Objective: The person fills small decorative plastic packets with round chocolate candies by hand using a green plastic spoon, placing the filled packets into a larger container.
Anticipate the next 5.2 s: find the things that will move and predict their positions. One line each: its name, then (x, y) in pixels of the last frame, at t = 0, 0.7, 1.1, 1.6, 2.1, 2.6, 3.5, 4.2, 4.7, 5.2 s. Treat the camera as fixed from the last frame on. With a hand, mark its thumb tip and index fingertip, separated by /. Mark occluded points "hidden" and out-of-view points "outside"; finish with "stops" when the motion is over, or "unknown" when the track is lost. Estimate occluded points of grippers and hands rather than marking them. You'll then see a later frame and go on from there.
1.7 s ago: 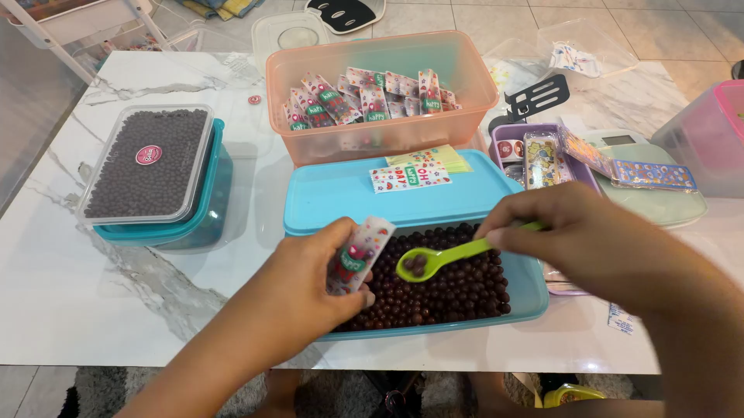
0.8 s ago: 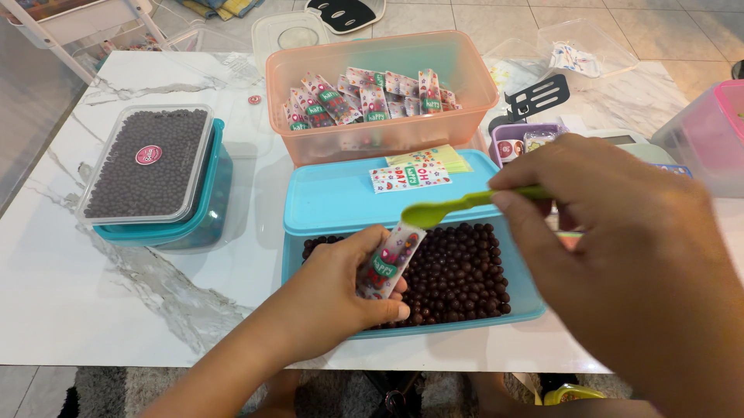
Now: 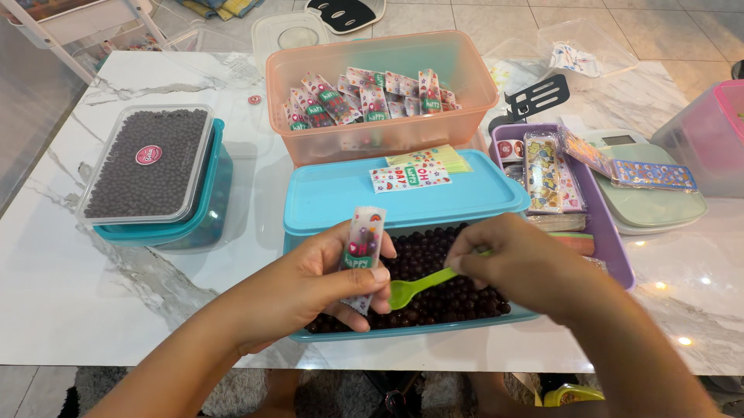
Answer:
green plastic spoon: (432, 280) (416, 289) (459, 254) (486, 219) (475, 142) (406, 182) (424, 276) (461, 244) (471, 236) (480, 200)
small decorative plastic packet: (362, 255) (364, 258) (367, 263) (389, 268) (397, 248) (401, 248) (377, 250) (368, 248) (370, 253) (392, 254)
left hand: (383, 272)/(389, 261) (394, 284)/(386, 268) (385, 295)/(385, 281) (406, 307)/(402, 291) (393, 260)/(431, 256) (407, 286)/(436, 261) (393, 271)/(408, 254) (387, 277)/(397, 252) (389, 282)/(401, 246) (410, 284)/(416, 261)
right hand: (448, 265)/(453, 273) (438, 275)/(434, 275) (490, 244)/(490, 251) (531, 208)/(526, 207) (516, 173)/(488, 154) (410, 212)/(410, 220) (454, 274)/(451, 268) (492, 239)/(489, 243) (506, 228)/(502, 234) (528, 201)/(523, 193)

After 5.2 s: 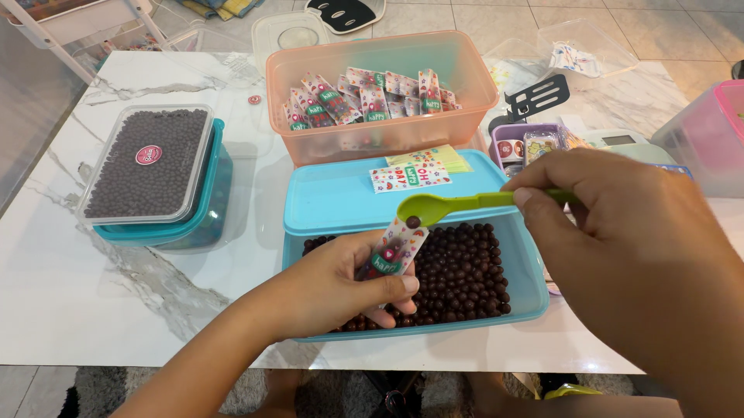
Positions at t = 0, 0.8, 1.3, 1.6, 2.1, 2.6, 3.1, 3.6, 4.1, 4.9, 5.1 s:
green plastic spoon: (479, 201) (402, 194) (406, 207) (452, 188) (483, 146) (496, 115) (498, 118) (479, 155) (413, 150) (455, 286) (435, 272)
small decorative plastic packet: (392, 254) (394, 256) (398, 271) (429, 254) (420, 187) (398, 71) (396, 95) stops
small decorative plastic packet: (410, 176) (410, 176) (410, 176) (410, 176) hidden hidden hidden (408, 171) (399, 191) (376, 233) (386, 219)
left hand: (409, 285)/(415, 261) (384, 221)/(424, 237) (411, 244)/(416, 245) (442, 272)/(447, 249) (430, 162)/(434, 161) (394, 51)/(382, 42) (390, 74)/(378, 51) (393, 180)/(394, 156) (378, 202)/(379, 188) (380, 251)/(367, 255) (397, 227)/(390, 240)
right hand: (527, 201)/(522, 194) (409, 218)/(418, 237) (410, 226)/(409, 233) (443, 209)/(442, 216) (482, 173)/(479, 165) (519, 132)/(501, 153) (529, 134)/(513, 153) (510, 166)/(505, 164) (431, 181)/(435, 184) (495, 278)/(491, 268) (469, 272)/(466, 268)

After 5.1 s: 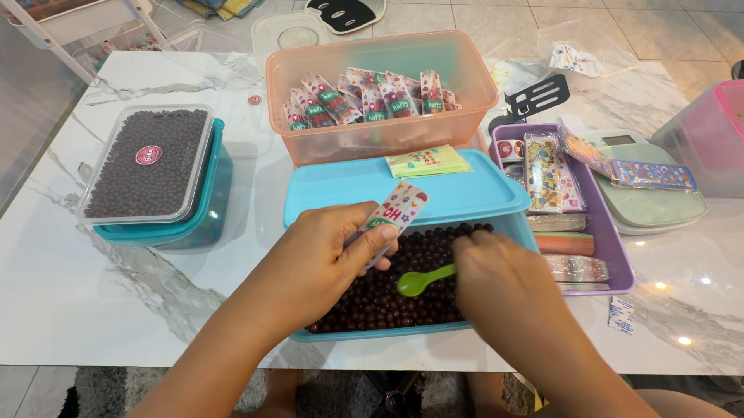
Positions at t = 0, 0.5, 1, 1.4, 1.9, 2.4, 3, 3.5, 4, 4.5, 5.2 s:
green plastic spoon: (436, 274) (414, 286) (436, 268) (494, 233) (488, 238) (439, 231) (412, 287) (417, 276) (494, 242) (456, 239) (422, 285)
small decorative plastic packet: (387, 221) (386, 230) (383, 246) (384, 268) (393, 275) (393, 265) (375, 271) (364, 262) (382, 275) (402, 270) (391, 260)
left hand: (397, 229)/(390, 242) (387, 228)/(383, 233) (373, 243)/(368, 257) (377, 262)/(380, 273) (386, 266)/(394, 275) (416, 291)/(398, 253) (386, 297)/(370, 267) (386, 286)/(376, 253) (395, 301)/(380, 277) (414, 307)/(405, 277) (385, 257)/(418, 250)
right hand: (470, 274)/(467, 269) (445, 280)/(446, 284) (465, 260)/(467, 265) (536, 223)/(533, 230) (517, 227)/(524, 236) (468, 236)/(475, 224) (440, 283)/(438, 276) (431, 277)/(433, 271) (519, 240)/(522, 242) (483, 229)/(493, 230) (433, 293)/(429, 288)

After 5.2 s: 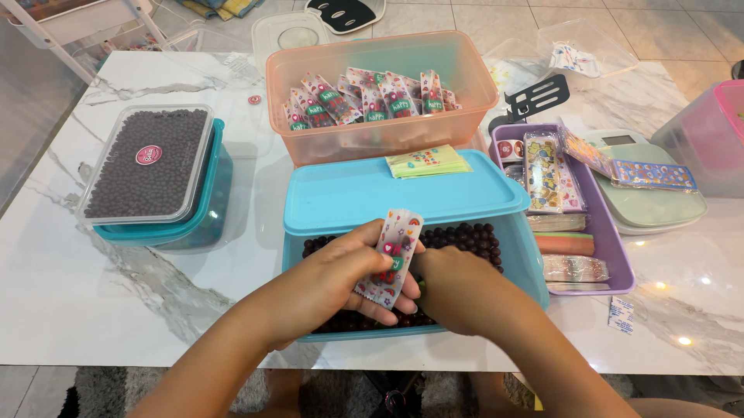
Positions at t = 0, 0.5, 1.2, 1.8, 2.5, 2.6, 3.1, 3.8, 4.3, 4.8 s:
green plastic spoon: (421, 284) (444, 261) (485, 230) (501, 229) (441, 237) (446, 227) (441, 199) (458, 161) (458, 157) (450, 153)
small decorative plastic packet: (389, 259) (366, 260) (393, 280) (394, 274) (400, 276) (399, 274) (418, 267) (423, 256) (420, 250) (414, 248)
left hand: (383, 256)/(417, 249) (362, 245)/(394, 264) (387, 267)/(405, 294) (391, 258)/(417, 277) (415, 270)/(429, 279) (419, 277)/(425, 284) (415, 297)/(439, 266) (404, 295)/(444, 242) (407, 282)/(434, 247) (409, 264)/(428, 261)
right hand: (432, 292)/(428, 287) (463, 260)/(462, 263) (508, 225)/(511, 224) (532, 225)/(539, 230) (463, 254)/(495, 270) (454, 255)/(474, 260) (468, 252)/(471, 252) (477, 231)/(463, 196) (464, 220)/(456, 188) (458, 221)/(446, 186)

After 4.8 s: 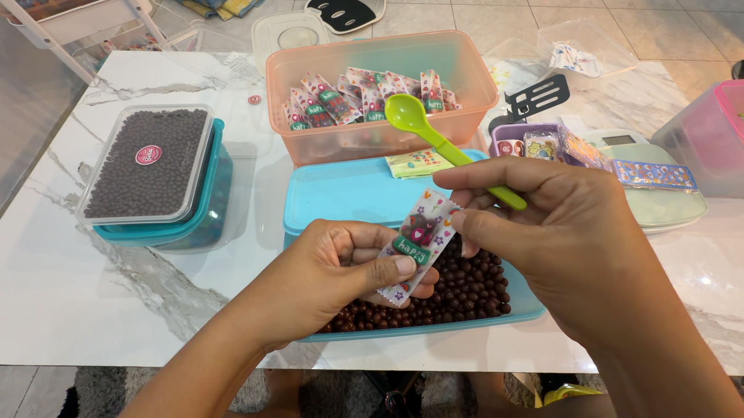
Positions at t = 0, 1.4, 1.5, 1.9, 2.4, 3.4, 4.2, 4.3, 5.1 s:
green plastic spoon: (451, 152) (425, 165) (439, 159) (456, 266) (416, 276) (503, 175) (396, 207) (400, 207) (484, 211)
small decorative plastic packet: (415, 247) (399, 264) (381, 269) (353, 249) (337, 241) (401, 251) (400, 262) (404, 267) (383, 116)
left hand: (410, 263)/(429, 261) (416, 254)/(421, 248) (415, 268)/(415, 261) (377, 241)/(376, 253) (365, 266)/(347, 256) (437, 269)/(420, 248) (402, 236)/(418, 244) (406, 237)/(424, 241) (361, 97)/(359, 110)
right hand: (458, 221)/(447, 185) (439, 230)/(428, 200) (470, 213)/(446, 194) (491, 250)/(482, 248) (444, 265)/(441, 268) (555, 174)/(541, 163) (416, 232)/(413, 226) (420, 232)/(419, 228) (521, 223)/(511, 230)

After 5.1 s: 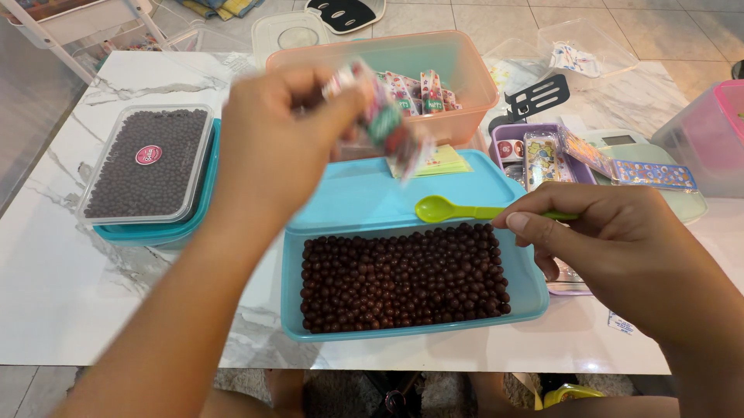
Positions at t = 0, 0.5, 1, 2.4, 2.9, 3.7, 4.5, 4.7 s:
green plastic spoon: (482, 212) (464, 224) (449, 232) (469, 193) (464, 189) (453, 186) (446, 169) (444, 184)
small decorative plastic packet: (381, 118) (434, 102) hidden (430, 108) stops
stack of clear patterned wrappers: (566, 273) hidden hidden (556, 261) (562, 254) (572, 246) stops
left hand: (359, 99)/(357, 113) (433, 59)/(418, 40) (437, 89)/(430, 64) (444, 199)/(442, 191) (437, 194)/(435, 184) (428, 193)/(427, 179) (420, 176)/(427, 162) (427, 182)/(428, 169)
right hand: (520, 225)/(510, 231) (497, 246)/(488, 246) (472, 269)/(465, 261) (547, 279)/(543, 252) (565, 259)/(568, 239) (571, 263)/(567, 260) (549, 196)/(550, 170) (446, 198)/(437, 171)

